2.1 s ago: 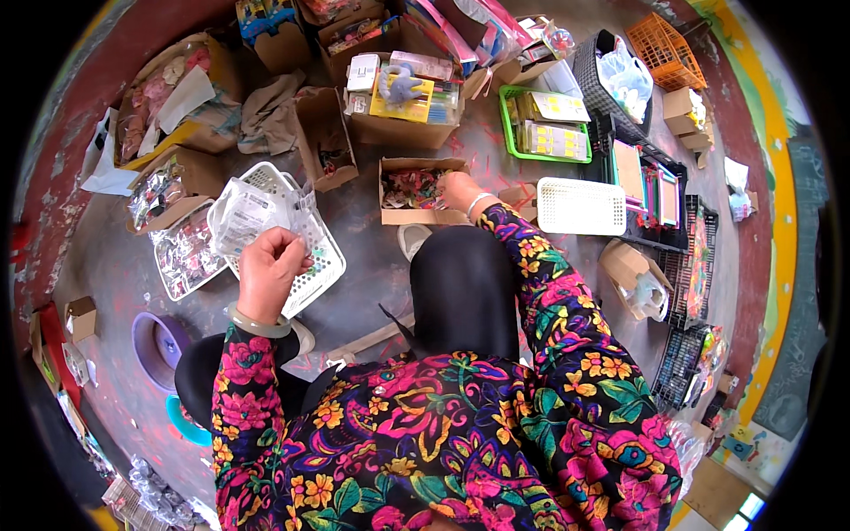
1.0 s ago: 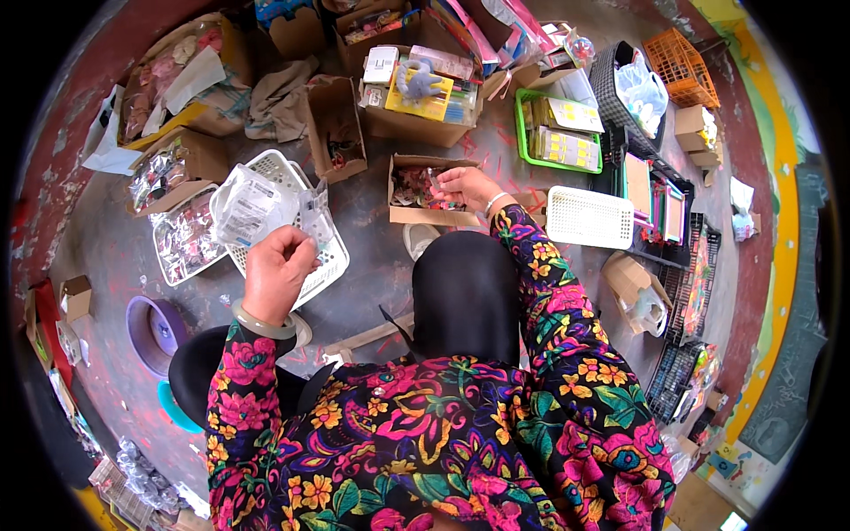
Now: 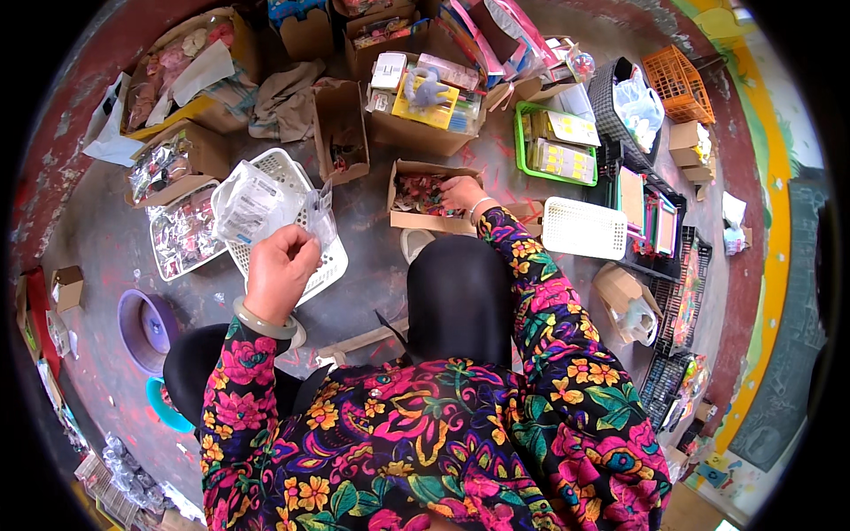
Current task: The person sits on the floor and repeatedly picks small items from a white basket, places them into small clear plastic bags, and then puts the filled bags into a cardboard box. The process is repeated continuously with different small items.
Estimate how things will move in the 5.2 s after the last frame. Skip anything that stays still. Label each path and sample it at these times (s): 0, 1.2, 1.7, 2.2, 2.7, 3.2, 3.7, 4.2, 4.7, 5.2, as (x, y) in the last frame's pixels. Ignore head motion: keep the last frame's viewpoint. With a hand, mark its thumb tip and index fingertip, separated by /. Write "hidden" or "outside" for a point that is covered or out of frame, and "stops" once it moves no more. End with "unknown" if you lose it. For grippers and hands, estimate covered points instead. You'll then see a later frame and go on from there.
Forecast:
small clear zip bag: (317, 216) (342, 215) (337, 252) (329, 244) (317, 251) (313, 248) (309, 236) (310, 230) (310, 237) (299, 209)
small thin dark hair clip: hidden (361, 200) (326, 241) hidden hidden hidden (306, 218) (301, 218) (299, 208) (297, 196)
left hand: (312, 242)/(312, 253) (333, 240)/(332, 250) (331, 251)/(331, 257) (315, 235)/(321, 232) (301, 225)/(308, 229) (304, 232)/(310, 234) (294, 225)/(298, 221) (292, 223)/(299, 217) (294, 232)/(297, 227) (264, 213)/(270, 207)
right hand: (441, 199)/(440, 196) (385, 174)/(374, 180) (334, 236)/(330, 233) (324, 218)/(320, 217) (324, 241)/(318, 236) (322, 235)/(303, 221) (314, 225)/(315, 214) (311, 219)/(309, 210) (307, 227)/(308, 223) (314, 196)/(308, 189)

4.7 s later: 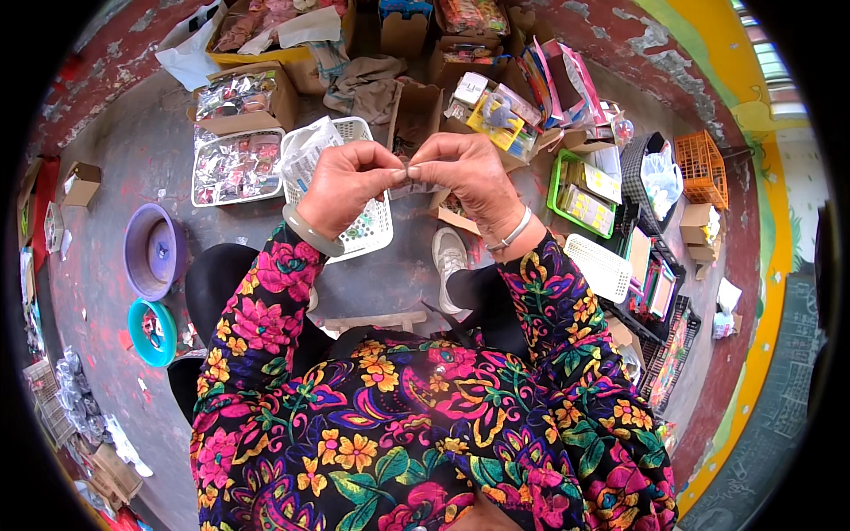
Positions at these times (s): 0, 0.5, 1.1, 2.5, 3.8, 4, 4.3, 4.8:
small clear zip bag: (412, 183) (413, 156) (412, 168) (396, 175) hidden hidden hidden hidden
large plastic bag with white label: (308, 154) (308, 154) (308, 154) (308, 154) (315, 166) (312, 174) (325, 184) (339, 185)
small thin dark hair clip: (412, 156) (416, 146) (405, 155) (388, 160) hidden hidden hidden hidden
left hand: (399, 174)/(400, 172) (379, 149)/(383, 147) (389, 160)/(393, 165) (376, 155)/(378, 151) (177, 143)/(194, 131) (187, 138)/(205, 129) (192, 138)/(213, 131) (205, 133)/(226, 128)
right hand: (417, 172)/(415, 170) (437, 148)/(425, 144) (425, 150)/(417, 149) (400, 158)/(398, 156) (340, 151)/(330, 142) (319, 148)/(314, 145) (331, 161)/(331, 160) (345, 173)/(347, 171)

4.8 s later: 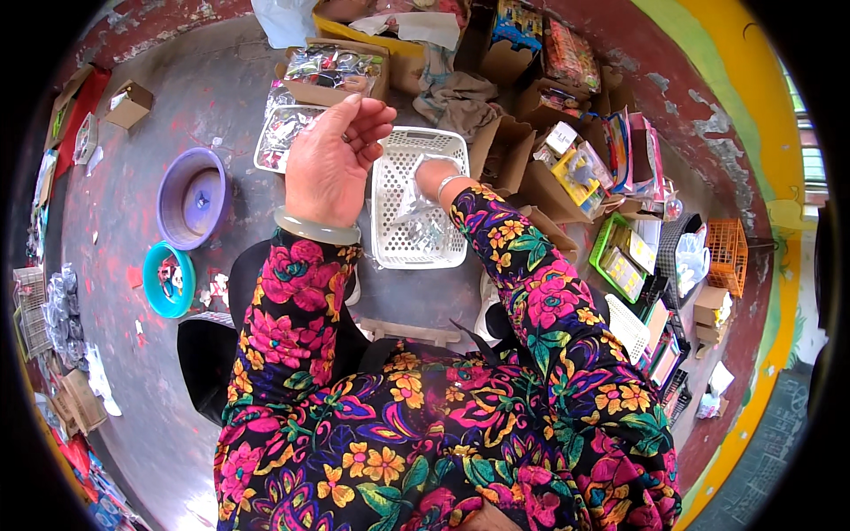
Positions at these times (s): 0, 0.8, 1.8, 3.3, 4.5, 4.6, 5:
small clear zip bag: hidden (447, 135) (536, 194) (539, 232) (525, 189) (522, 186) (518, 181)
large plastic bag with white label: (420, 192) (441, 160) stops
left hand: (347, 101)/(370, 105) (385, 113)/(403, 117) (526, 171)/(521, 157) (530, 208)/(531, 205) (512, 199)/(513, 206) (511, 197)/(511, 206) (507, 191)/(507, 201)
right hand: (427, 183)/(427, 181) (479, 141)/(472, 145) (559, 197)/(551, 190) (549, 221)/(544, 222) (530, 210)/(528, 208) (526, 209)/(526, 206) (520, 202)/(526, 204)

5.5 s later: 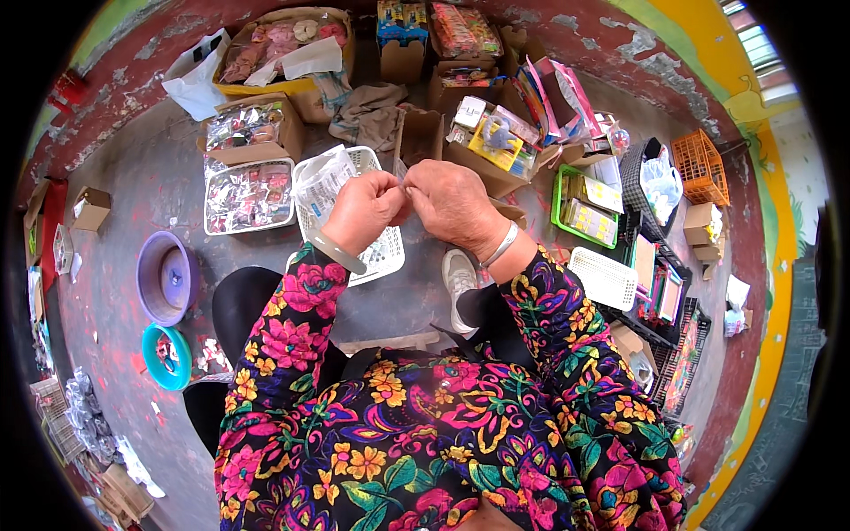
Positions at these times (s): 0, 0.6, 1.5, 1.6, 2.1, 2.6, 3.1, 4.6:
small clear zip bag: (401, 171) (384, 174) (412, 146) (408, 149) (406, 155) (395, 145) (375, 163) (380, 171)
left hand: (401, 188)/(406, 196) (388, 176)/(385, 167) (385, 163)/(400, 162) (390, 167)/(402, 166) (390, 175)/(398, 172) (387, 171)/(393, 171) (398, 183)/(395, 188) (381, 179)/(384, 192)
right hand: (415, 189)/(415, 188) (420, 194)/(417, 186) (428, 152)/(424, 159) (428, 154)/(424, 162) (419, 168)/(418, 171) (410, 180)/(418, 164) (410, 184)/(413, 184) (545, 172)/(543, 176)

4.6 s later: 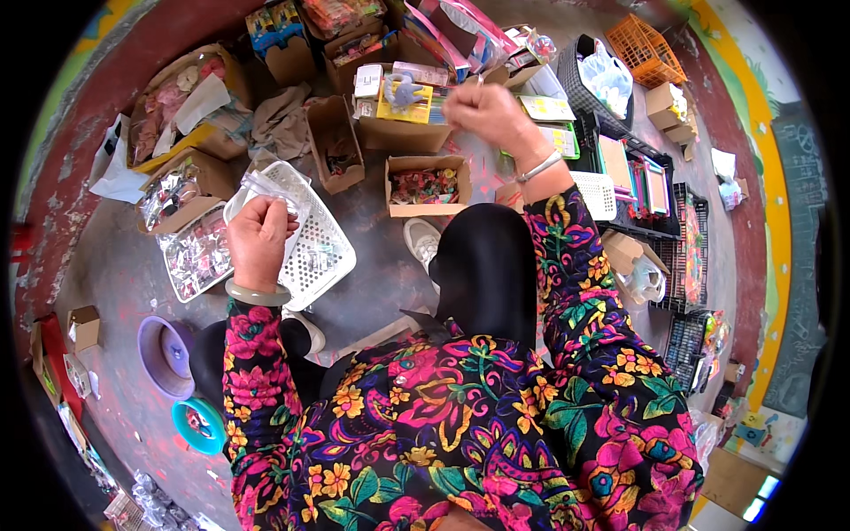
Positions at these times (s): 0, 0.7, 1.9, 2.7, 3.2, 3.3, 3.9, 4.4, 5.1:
small clear zip bag: (272, 194) (285, 200) (285, 202) (291, 208) stops
left hand: (275, 200)/(286, 210) (291, 215)/(294, 228) (299, 219)/(300, 230) (301, 224)/(300, 237) (304, 223)/(303, 236) stops
right hand: (447, 114)/(449, 117) (430, 193)/(427, 185) (433, 186)/(429, 170) (436, 204)/(441, 202) (435, 205)/(431, 199) (437, 205)/(433, 200) (432, 194)/(430, 195) (440, 186)/(439, 186) (432, 192)/(432, 191)

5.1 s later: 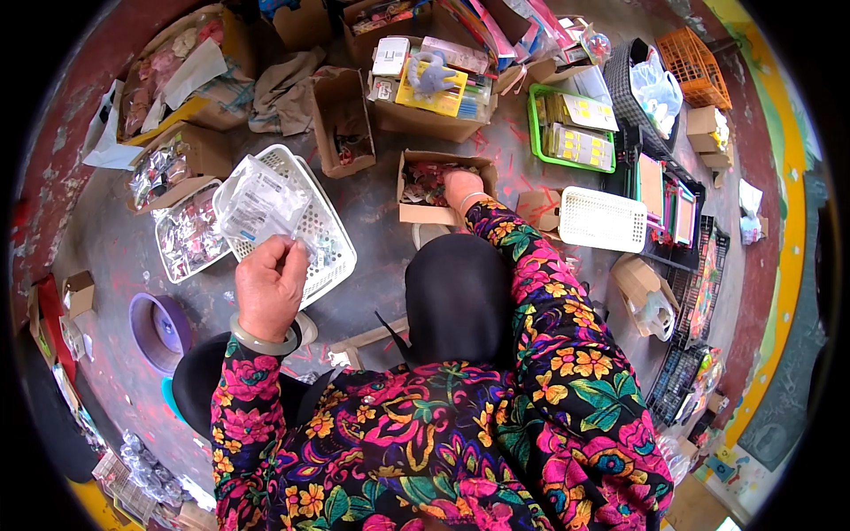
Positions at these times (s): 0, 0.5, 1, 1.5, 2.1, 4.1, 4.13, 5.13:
small clear zip bag: (283, 218) (277, 220) (306, 198) (297, 181) (292, 205) (323, 256) (323, 256) (330, 277)
teal hair clip: hidden hidden (415, 147) (281, 227) (282, 207) (309, 234) (309, 234) (299, 259)
left hand: (298, 246)/(295, 255) (295, 247)/(293, 256) (302, 227)/(310, 238) (304, 218)/(305, 227) (272, 217)/(271, 206) (299, 230)/(305, 233) (299, 229)/(304, 231) (293, 228)/(305, 238)
right hand: (448, 186)/(449, 184) (448, 176)/(451, 178) (435, 147)/(423, 142) (286, 222)/(290, 216) (296, 211)/(287, 204) (321, 230)/(323, 221) (321, 229)/(323, 221) (306, 247)/(314, 236)

